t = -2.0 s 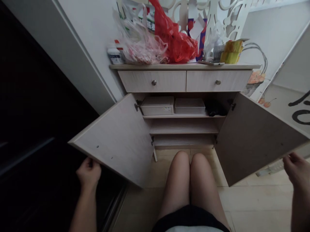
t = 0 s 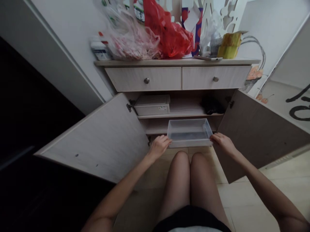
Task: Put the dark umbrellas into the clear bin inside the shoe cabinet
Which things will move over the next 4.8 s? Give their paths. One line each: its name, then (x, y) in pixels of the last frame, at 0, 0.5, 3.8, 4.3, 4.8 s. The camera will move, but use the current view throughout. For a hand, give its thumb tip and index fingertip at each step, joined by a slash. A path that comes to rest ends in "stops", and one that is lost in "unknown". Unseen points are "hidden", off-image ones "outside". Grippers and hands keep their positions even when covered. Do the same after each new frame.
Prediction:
clear plastic bin: (190, 133) (190, 149) stops
dark patterned folding umbrella: (214, 106) (214, 106) (211, 104) (211, 105) (203, 119)
left hand: (170, 142)/(171, 143) (171, 159)/(173, 158) (168, 147)/(170, 144) stops
right hand: (211, 139)/(211, 142) (212, 156)/(212, 159) (209, 112)/(211, 108) (211, 112)/(212, 109) (214, 123)/(213, 122)

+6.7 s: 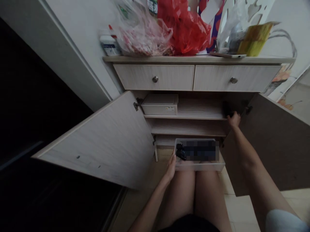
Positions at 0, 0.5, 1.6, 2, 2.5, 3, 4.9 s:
white storage box: (160, 105) (160, 105) (160, 105) (161, 106) (173, 108) (167, 116) (189, 131)
navy folding umbrella: (229, 110) (203, 147) hidden hidden hidden hidden hidden
left hand: (174, 154)/(176, 148) (175, 155)/(178, 148) (166, 120)/(165, 115) (170, 108)/(173, 106) (156, 104)/(154, 105) (147, 115)/(148, 116) (167, 132)/(169, 132)
right hand: (229, 116)/(231, 113) (223, 147)/(221, 144) (219, 153)/(212, 152) stops

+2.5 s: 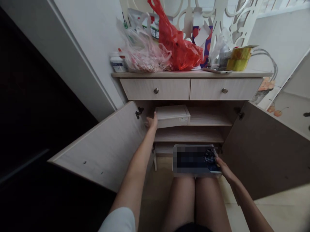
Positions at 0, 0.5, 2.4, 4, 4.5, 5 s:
white storage box: (172, 116) (166, 123) (187, 137) (190, 114) (190, 110) (190, 110)
left hand: (157, 112)/(155, 113) (148, 123)/(149, 124) (167, 138)/(169, 139) (176, 119)/(176, 120) (177, 115)/(177, 115) (177, 113)/(177, 114)

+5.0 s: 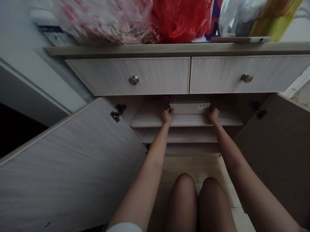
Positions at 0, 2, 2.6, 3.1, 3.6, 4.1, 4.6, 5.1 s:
pale wood cabinet door: (65, 173) (70, 176) (117, 167) (146, 151) (152, 140) (153, 136) stops
pale wood cabinet door: (283, 161) hidden (274, 161) (247, 146) (227, 138) (227, 134) (227, 133) (227, 136)
left hand: (173, 109)/(173, 111) outside (86, 215)/(93, 201) (165, 160)/(167, 154) (181, 136)/(182, 135) (184, 126)/(185, 126) (184, 122)/(184, 122) (185, 122)/(185, 123)

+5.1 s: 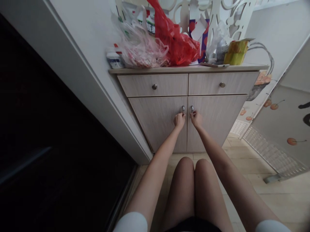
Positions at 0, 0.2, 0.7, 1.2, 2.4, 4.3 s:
pale wood cabinet door: (162, 124) (162, 124) (162, 124) (162, 124) (155, 135) (111, 146)
pale wood cabinet door: (214, 123) (214, 123) (214, 123) (214, 123) (223, 130) (267, 142)
left hand: (184, 116)/(185, 116) (183, 115)/(183, 114) (176, 125)/(176, 117) (184, 115)/(182, 113) (165, 143)/(165, 140) (119, 158)/(108, 151)
right hand: (191, 113)/(192, 114) (193, 114)/(196, 111) (202, 124)/(201, 114) (193, 114)/(195, 112) (213, 137)/(213, 137) unknown

